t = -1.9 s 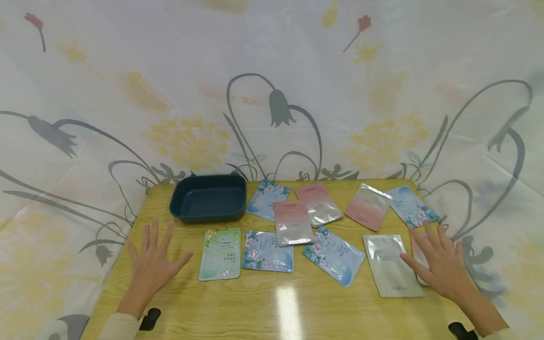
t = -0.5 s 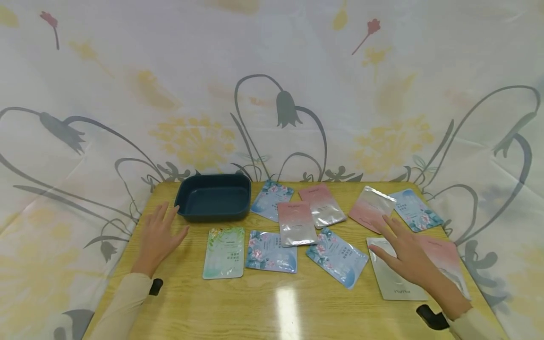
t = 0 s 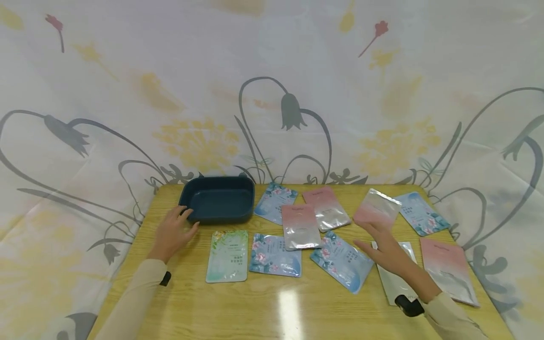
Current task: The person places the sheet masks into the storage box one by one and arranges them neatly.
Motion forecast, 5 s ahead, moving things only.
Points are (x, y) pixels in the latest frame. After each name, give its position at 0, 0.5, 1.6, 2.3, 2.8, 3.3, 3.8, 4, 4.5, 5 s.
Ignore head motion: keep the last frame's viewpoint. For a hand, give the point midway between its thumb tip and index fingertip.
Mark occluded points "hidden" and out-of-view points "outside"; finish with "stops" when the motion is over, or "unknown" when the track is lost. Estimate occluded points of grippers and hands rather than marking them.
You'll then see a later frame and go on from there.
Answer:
pink and silver sheet mask packet: (301, 227) (301, 227) (301, 227) (300, 225) (300, 224) (300, 223) (302, 215) (300, 210) (290, 198) (273, 193)
right hand: (356, 231) (337, 230) (321, 240) (318, 234) (319, 231) (322, 228) (325, 218) (323, 212) (314, 200) (300, 191)

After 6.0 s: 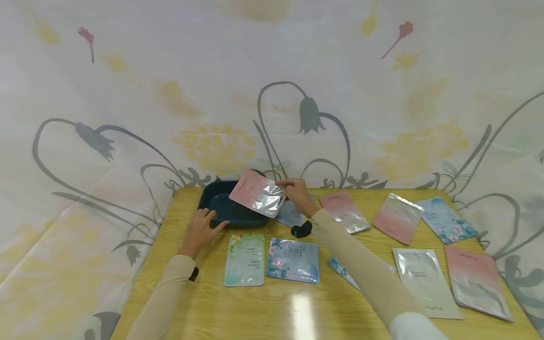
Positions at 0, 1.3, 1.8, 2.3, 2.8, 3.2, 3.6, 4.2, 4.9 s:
pink and silver sheet mask packet: (258, 194) (242, 200) (240, 206) stops
right hand: (283, 186) (261, 190) (262, 193) (260, 193) (275, 197) (286, 207) (295, 215) (309, 229) (313, 246)

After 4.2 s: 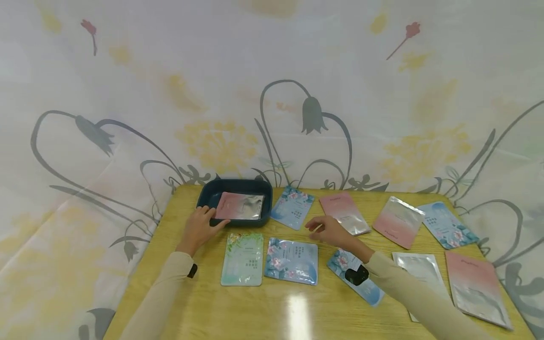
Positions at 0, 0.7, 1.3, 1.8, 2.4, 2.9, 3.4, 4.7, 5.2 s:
blue floral sheet mask packet: (292, 262) (292, 262) (288, 267) (290, 266) (291, 266) (291, 263) (296, 256) (284, 220) (274, 208)
right hand: (309, 230) (312, 247) (308, 253) (311, 251) (312, 253) (314, 250) (319, 244) (309, 211) (298, 200)

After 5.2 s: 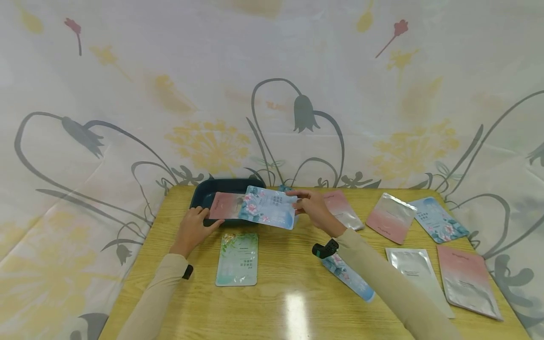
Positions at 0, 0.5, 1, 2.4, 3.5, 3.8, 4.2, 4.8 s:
blue floral sheet mask packet: (268, 207) (253, 203) (246, 199) (232, 206) stops
right hand: (292, 199) (276, 192) (267, 188) (253, 195) (259, 205) (263, 213) (265, 223) (259, 232)

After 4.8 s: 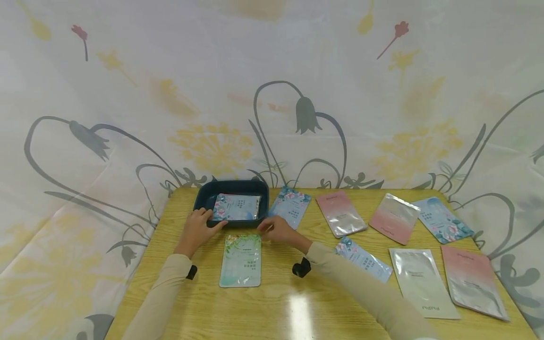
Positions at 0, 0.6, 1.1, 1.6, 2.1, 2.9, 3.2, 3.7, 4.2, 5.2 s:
green floral sheet mask packet: (241, 261) (241, 261) (239, 263) (239, 268) (243, 272) (255, 260) (259, 254) (267, 236) (268, 216) (251, 198)
right hand: (262, 233) (257, 239) (260, 241) (259, 247) (263, 252) (276, 243) (282, 239) (291, 224) (293, 209) (274, 194)

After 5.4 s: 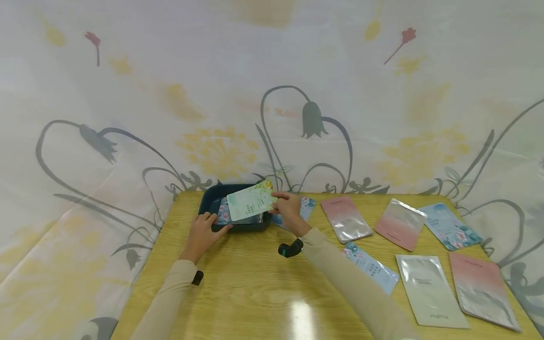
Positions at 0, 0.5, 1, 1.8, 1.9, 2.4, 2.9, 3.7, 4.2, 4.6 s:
green floral sheet mask packet: (252, 201) (245, 200) (243, 205) (240, 210) stops
right hand: (276, 198) (267, 197) (259, 202) (260, 214) (260, 215) (265, 214) (277, 216) (313, 230) (336, 239) (354, 241)

